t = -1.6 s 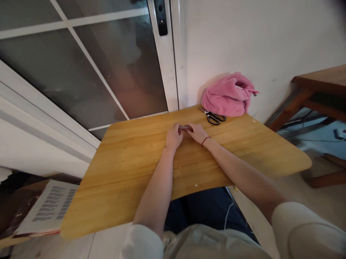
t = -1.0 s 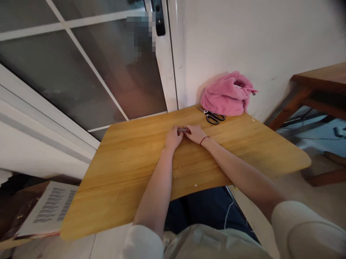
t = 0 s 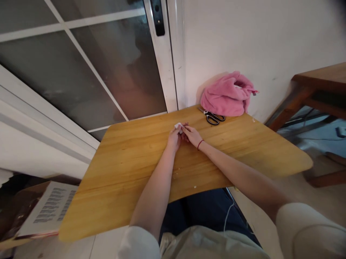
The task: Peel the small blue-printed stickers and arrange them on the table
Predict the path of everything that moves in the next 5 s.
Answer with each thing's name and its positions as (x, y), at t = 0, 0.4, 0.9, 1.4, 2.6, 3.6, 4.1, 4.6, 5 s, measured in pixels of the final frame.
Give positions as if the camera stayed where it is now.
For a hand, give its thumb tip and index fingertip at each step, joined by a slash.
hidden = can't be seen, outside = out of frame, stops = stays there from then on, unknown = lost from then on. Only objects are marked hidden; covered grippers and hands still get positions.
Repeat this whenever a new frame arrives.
stack of small white-backed stickers: (179, 127) (177, 129) (166, 145) (171, 150) (165, 149) (166, 145) (163, 147) (164, 145) (157, 142)
small blue-printed sticker: hidden hidden hidden hidden (173, 141) hidden hidden hidden (160, 144)
small blue-printed sticker: hidden hidden hidden hidden hidden hidden (174, 144) (181, 134) (173, 144)
left hand: (180, 125)/(186, 124) (180, 125)/(183, 125) (171, 141)/(172, 141) (176, 147)/(177, 148) (169, 145)/(170, 146) (169, 142)/(171, 138) (171, 144)/(170, 141) (168, 143)/(167, 140) (161, 140)/(159, 137)
right hand: (180, 125)/(182, 133) (181, 126)/(184, 138) (175, 140)/(173, 141) (172, 156)/(170, 147) (178, 145)/(177, 142) (176, 142)/(178, 142) (173, 147)/(177, 146) (183, 133)/(185, 129) (178, 145)/(175, 143)

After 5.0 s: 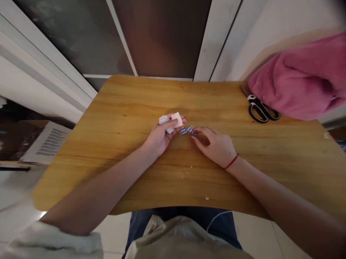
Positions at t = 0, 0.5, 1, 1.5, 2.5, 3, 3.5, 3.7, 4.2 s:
stack of small white-backed stickers: (171, 122) (165, 118) (180, 132) (182, 133) (158, 113) (166, 125) (167, 126) (167, 126) (164, 123)
small blue-printed sticker: (191, 130) (178, 130) hidden hidden (172, 130) (171, 129) (173, 128) (172, 126) (170, 126)
small blue-printed sticker: hidden hidden (190, 132) (197, 131) (190, 133) (183, 129) stops
left hand: (178, 121)/(176, 116) (172, 116)/(171, 111) (193, 131)/(186, 128) (195, 133)/(191, 128) (167, 111)/(170, 113) (174, 130)/(170, 120) (173, 128)/(168, 119) (174, 129)/(169, 118) (174, 129)/(170, 117)
right hand: (199, 136)/(195, 130) (191, 151)/(181, 134) (194, 137)/(199, 133) (198, 133)/(202, 131) (201, 135)/(196, 138) (187, 144)/(178, 133) (182, 146)/(178, 131) (185, 144)/(179, 130) (187, 149)/(181, 135)

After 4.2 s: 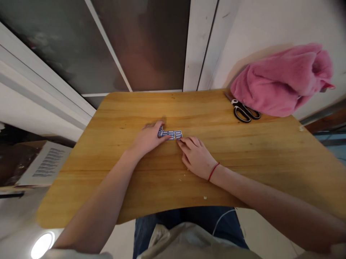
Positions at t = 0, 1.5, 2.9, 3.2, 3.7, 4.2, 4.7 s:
stack of small white-backed stickers: (161, 132) (157, 129) (158, 128) (175, 143) (177, 147) stops
left hand: (170, 136)/(165, 125) (167, 132)/(162, 123) (163, 121)/(169, 122) (183, 134)/(186, 130) (187, 139)/(187, 135) stops
right hand: (183, 153)/(176, 141) (181, 151)/(174, 138) (187, 145)/(180, 134) (196, 142)/(195, 138) (191, 138)/(194, 136) (187, 141)/(189, 136) (190, 137)/(190, 138)

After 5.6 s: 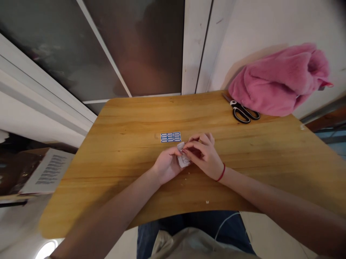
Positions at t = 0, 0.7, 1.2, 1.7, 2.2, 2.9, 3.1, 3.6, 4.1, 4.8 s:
stack of small white-backed stickers: (183, 155) (184, 156) (183, 156) (184, 156) (189, 163) (184, 156) (182, 155) (185, 157) stops
left hand: (184, 155)/(189, 145) (193, 157)/(198, 143) (194, 159)/(197, 145) (196, 158)/(198, 143) (204, 168)/(207, 153) (198, 159)/(198, 147) (197, 157)/(195, 149) (194, 155)/(197, 147) (192, 151)/(198, 146) (193, 153)/(200, 149)
right hand: (185, 150)/(183, 150) (192, 141)/(193, 138) (185, 152)/(187, 141) (192, 135)/(196, 135) (194, 139)/(191, 139) (193, 142)/(189, 139) (185, 151)/(183, 147) (187, 145)/(189, 145) (194, 134)/(193, 134) (200, 129)/(198, 127)

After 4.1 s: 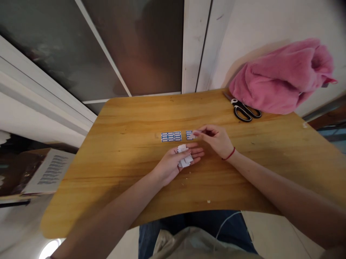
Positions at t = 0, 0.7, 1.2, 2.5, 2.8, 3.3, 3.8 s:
stack of small white-backed stickers: (184, 157) (186, 158) (182, 150) (202, 179) (202, 177) (195, 160) (182, 151)
small blue-printed sticker: (194, 135) (197, 134) (197, 133) hidden hidden (201, 142) (198, 140)
left hand: (192, 150)/(198, 145) (194, 152)/(201, 148) (192, 149)/(199, 151) (200, 178)/(205, 165) (200, 177)/(205, 163) (193, 157)/(195, 140) (180, 149)/(183, 138)
right hand: (194, 133)/(194, 133) (200, 128)/(198, 126) (197, 134)/(198, 129) (193, 146)/(184, 135) (195, 142)/(184, 132) (207, 134)/(199, 138) (203, 138)/(198, 142)

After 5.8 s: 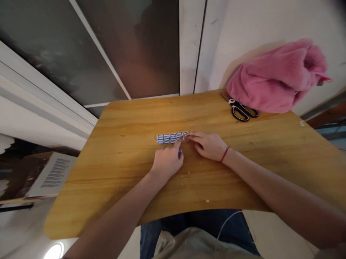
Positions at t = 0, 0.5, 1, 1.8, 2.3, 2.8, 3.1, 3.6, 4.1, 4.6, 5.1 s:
stack of small white-backed stickers: (180, 153) (180, 146) (178, 147) (166, 141) (168, 142) (168, 142) (169, 143) (169, 142) (174, 147) (179, 147) (179, 147)
small blue-printed sticker: hidden hidden (185, 142) (198, 131) (196, 128) (196, 128) (195, 134) stops
left hand: (179, 151)/(181, 139) (184, 143)/(191, 135) (191, 146)/(189, 143) (177, 138)/(179, 140) (179, 139)/(181, 141) (180, 139)/(182, 142) (181, 140)/(182, 142) (182, 142)/(182, 142) (179, 147)/(182, 138) (187, 146)/(186, 134) (193, 150)/(188, 138)
right hand: (196, 143)/(186, 139) (200, 139)/(190, 132) (189, 145)/(186, 140) (202, 132)/(199, 134) (201, 129)/(199, 129) (197, 133)/(193, 130) (198, 135)/(194, 136) (198, 136)/(194, 135) (197, 136)/(194, 136) (205, 131)/(198, 131) (186, 146)/(187, 146)

